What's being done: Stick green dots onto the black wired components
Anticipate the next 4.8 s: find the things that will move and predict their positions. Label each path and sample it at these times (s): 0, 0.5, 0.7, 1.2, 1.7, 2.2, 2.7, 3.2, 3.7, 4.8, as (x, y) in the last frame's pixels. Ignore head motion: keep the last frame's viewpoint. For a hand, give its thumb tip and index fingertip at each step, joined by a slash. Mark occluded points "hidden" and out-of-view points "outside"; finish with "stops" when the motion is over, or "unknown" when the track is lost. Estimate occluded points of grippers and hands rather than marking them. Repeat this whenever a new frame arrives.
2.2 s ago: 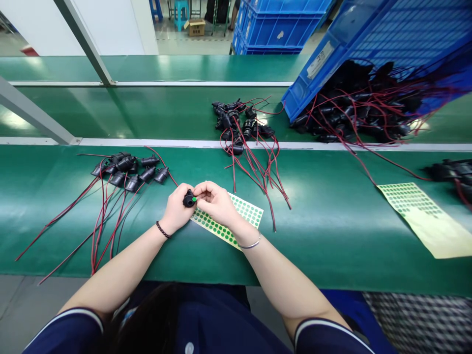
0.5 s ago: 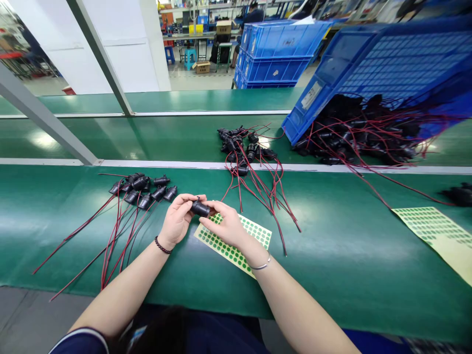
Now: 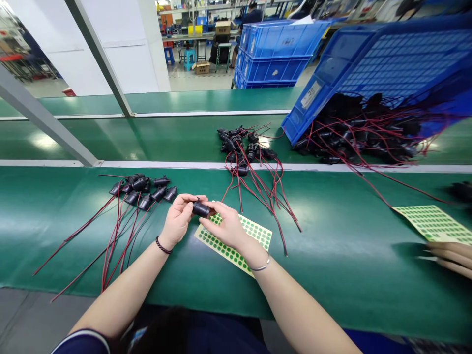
left hand: (193, 202)/(194, 201) (191, 205)/(193, 200) (192, 207)/(194, 199) (192, 206)/(193, 200) (192, 207)/(192, 200) (193, 206)/(192, 200) (193, 206)/(192, 200) (191, 209)/(192, 198) (193, 212)/(194, 200) (197, 210)/(201, 201)

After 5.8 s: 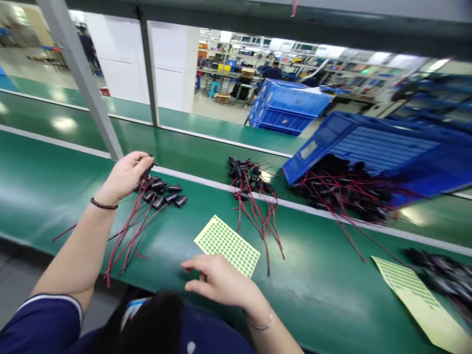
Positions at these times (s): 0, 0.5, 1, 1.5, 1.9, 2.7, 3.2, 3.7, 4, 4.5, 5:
black component with red wire: (148, 163) (182, 201) (193, 211) (189, 196) stops
black component with red wire: hidden hidden hidden (265, 207) (186, 206) (201, 216) (203, 217) stops
left hand: (153, 157)/(155, 162) (179, 191)/(176, 182) (158, 237)/(161, 231) (186, 203)/(192, 197) (188, 197)/(195, 202) (209, 219)/(203, 216) (213, 223)/(204, 214) stops
right hand: (188, 286)/(180, 269) (247, 189)/(247, 190) (252, 162)/(254, 161) (285, 158)/(285, 166) (206, 270)/(202, 278) (215, 222)/(216, 219) (216, 219)/(213, 218) (217, 219)/(213, 221) (213, 219)/(213, 222) (213, 222)/(212, 221) (213, 223)/(214, 227)

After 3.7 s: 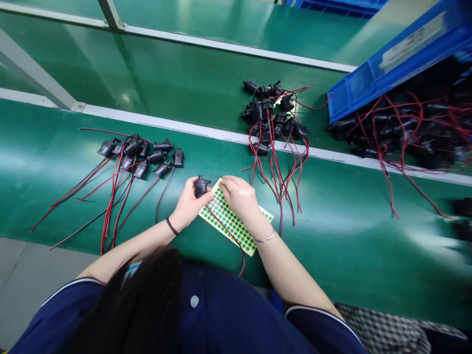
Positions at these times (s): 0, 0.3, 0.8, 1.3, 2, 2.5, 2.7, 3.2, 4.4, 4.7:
black component with red wire: (201, 187) (199, 191) (198, 191) (200, 193) (208, 195) (209, 200) (208, 202) (208, 205) stops
green dot sticker: hidden (215, 192) (214, 195) (216, 196) (220, 196) (221, 204) (221, 207) (216, 207) stops
left hand: (215, 194)/(203, 180) (214, 196)/(203, 184) (210, 196)/(201, 184) (214, 199)/(204, 186) (215, 203)/(214, 184) (214, 207)/(213, 193) (214, 216)/(211, 196) (213, 214)/(213, 202) stops
right hand: (221, 184)/(216, 186) (217, 192)/(216, 194) (216, 195)/(215, 192) (216, 196)/(218, 201) (220, 197)/(223, 201) (222, 203)/(224, 208) (220, 204)/(223, 210) (215, 206)/(218, 212) (213, 210)/(218, 209) (213, 212)/(217, 210)

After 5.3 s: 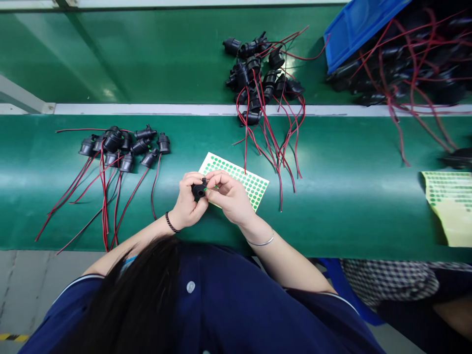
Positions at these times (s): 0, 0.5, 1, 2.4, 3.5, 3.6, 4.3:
left hand: (203, 195)/(202, 184) (205, 195)/(203, 185) (204, 194)/(201, 183) (201, 192)/(199, 180) (198, 188)/(195, 179) (198, 188)/(194, 179) (199, 189)/(197, 182)

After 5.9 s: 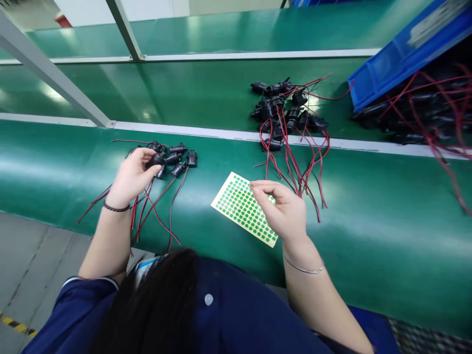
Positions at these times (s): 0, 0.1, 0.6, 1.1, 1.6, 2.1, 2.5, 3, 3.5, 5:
black component with red wire: hidden (160, 161) (161, 152) (150, 150) stops
black component with red wire: hidden hidden hidden hidden hidden hidden hidden (261, 107) (226, 146) (213, 182)
sheet of green dot stickers: (247, 208) (247, 208) (247, 208) (245, 215) (238, 222) (236, 222) (239, 222) (242, 229) (239, 224) (239, 224)
right hand: (255, 189)/(252, 192) (254, 188)/(252, 190) (247, 186)/(244, 181) (231, 190)/(236, 175) (231, 191)/(233, 182) (236, 187)/(233, 187) (243, 175)/(241, 177) (257, 111)/(263, 90) (233, 138)/(238, 121) (228, 184)/(230, 188)

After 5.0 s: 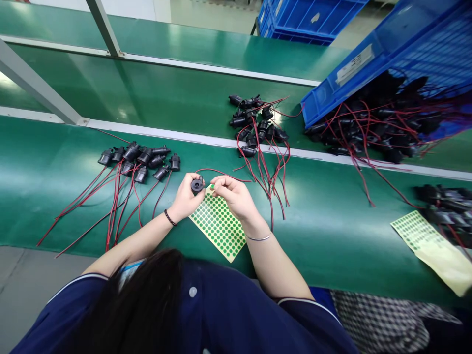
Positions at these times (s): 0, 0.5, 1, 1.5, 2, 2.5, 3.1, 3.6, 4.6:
green dot sticker: (212, 187) (207, 191) (207, 191) (207, 191) stops
right hand: (212, 187)/(213, 191) (207, 192)/(209, 194) (207, 193)/(210, 193) (205, 195)/(208, 188) (205, 192)/(207, 187) stops

